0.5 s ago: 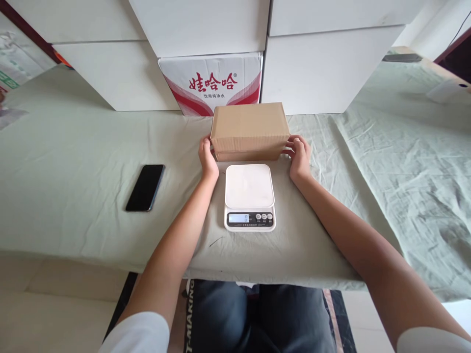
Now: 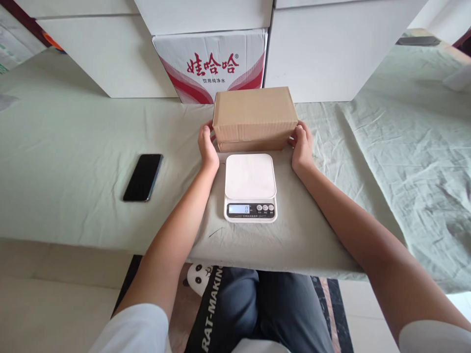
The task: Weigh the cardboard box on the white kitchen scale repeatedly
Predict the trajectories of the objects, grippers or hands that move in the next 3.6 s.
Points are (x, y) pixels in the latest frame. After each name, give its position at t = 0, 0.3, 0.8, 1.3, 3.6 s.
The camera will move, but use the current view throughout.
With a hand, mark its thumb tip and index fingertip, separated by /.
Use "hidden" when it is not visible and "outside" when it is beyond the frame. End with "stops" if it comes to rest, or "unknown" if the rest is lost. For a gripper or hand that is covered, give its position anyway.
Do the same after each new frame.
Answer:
brown cardboard box: (255, 118) (253, 114) (256, 161) (257, 153) (259, 153)
left hand: (202, 119)/(214, 123) (201, 120)/(214, 127) (188, 135)/(185, 160) (194, 131)/(199, 156) (197, 136)/(187, 157)
right hand: (298, 120)/(286, 124) (293, 123)/(279, 123) (318, 175)/(304, 146) (310, 172)/(294, 150) (309, 151)/(318, 151)

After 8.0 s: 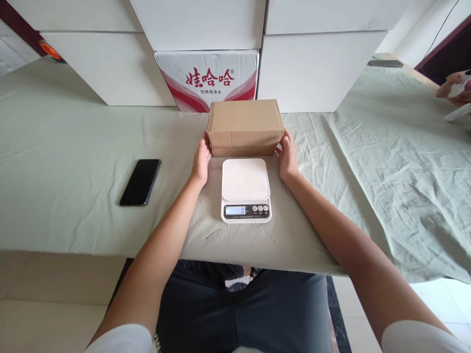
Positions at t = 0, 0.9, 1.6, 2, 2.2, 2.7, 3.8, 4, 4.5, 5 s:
brown cardboard box: (245, 127) (245, 127) (245, 127) (246, 126) (241, 114) (250, 156) stops
left hand: (200, 137)/(210, 128) (200, 137)/(210, 129) (200, 136)/(214, 131) (203, 138)/(217, 134) (187, 136)/(205, 129) (187, 134)/(188, 163) (161, 135)/(178, 164) (160, 131)/(174, 158) (172, 133)/(177, 156) (176, 138)/(185, 155)

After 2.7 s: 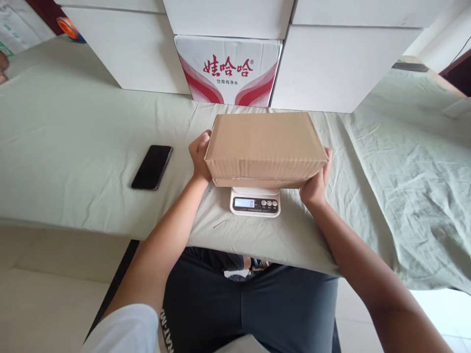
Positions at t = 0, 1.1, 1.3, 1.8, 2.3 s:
left hand: (205, 122)/(201, 152) (179, 121)/(191, 152) (177, 117)/(187, 146) (187, 121)/(190, 145) (190, 126)/(198, 145)
right hand: (314, 159)/(305, 158) (327, 152)/(320, 161) (316, 149)/(324, 157) (314, 145)/(319, 155) (307, 148)/(316, 156)

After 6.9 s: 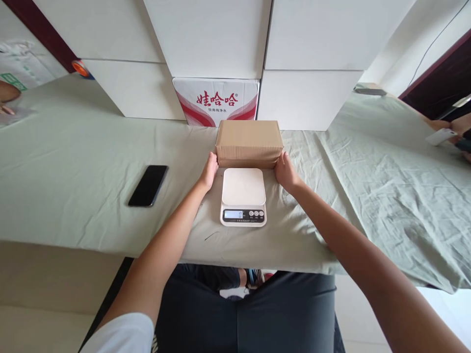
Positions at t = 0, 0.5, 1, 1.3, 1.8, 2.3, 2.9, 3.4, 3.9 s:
brown cardboard box: (249, 143) (247, 143) (247, 143) (247, 143) (247, 143) (247, 143) (247, 143) (241, 144) (246, 165)
left hand: (210, 148)/(227, 147) (203, 148)/(218, 142) (198, 147)/(218, 142) (199, 146)/(219, 143) (201, 148)/(221, 144) (201, 148)/(220, 143) (202, 149)/(221, 144) (192, 144)/(197, 159) (197, 151)/(188, 170)
right hand: (286, 147)/(267, 143) (290, 153)/(283, 153) (281, 161)/(283, 159) (279, 163)/(282, 160) (276, 160)/(280, 159) (279, 158)/(281, 156) (282, 156)/(278, 155) (290, 158)/(280, 158) (293, 161)/(292, 177)

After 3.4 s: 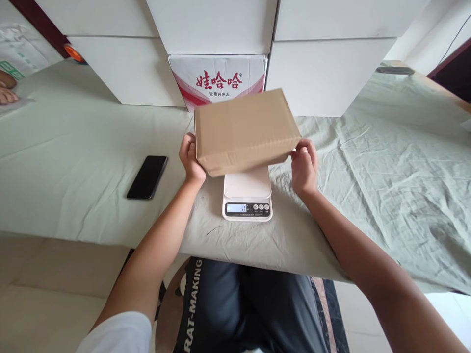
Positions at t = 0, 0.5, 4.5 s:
brown cardboard box: (246, 131) (251, 155) (251, 153)
left hand: (190, 132)/(197, 149) (197, 140)/(188, 161) (199, 156)/(206, 155)
right hand: (302, 147)/(290, 147) (307, 149)/(303, 169) (294, 148)/(303, 156)

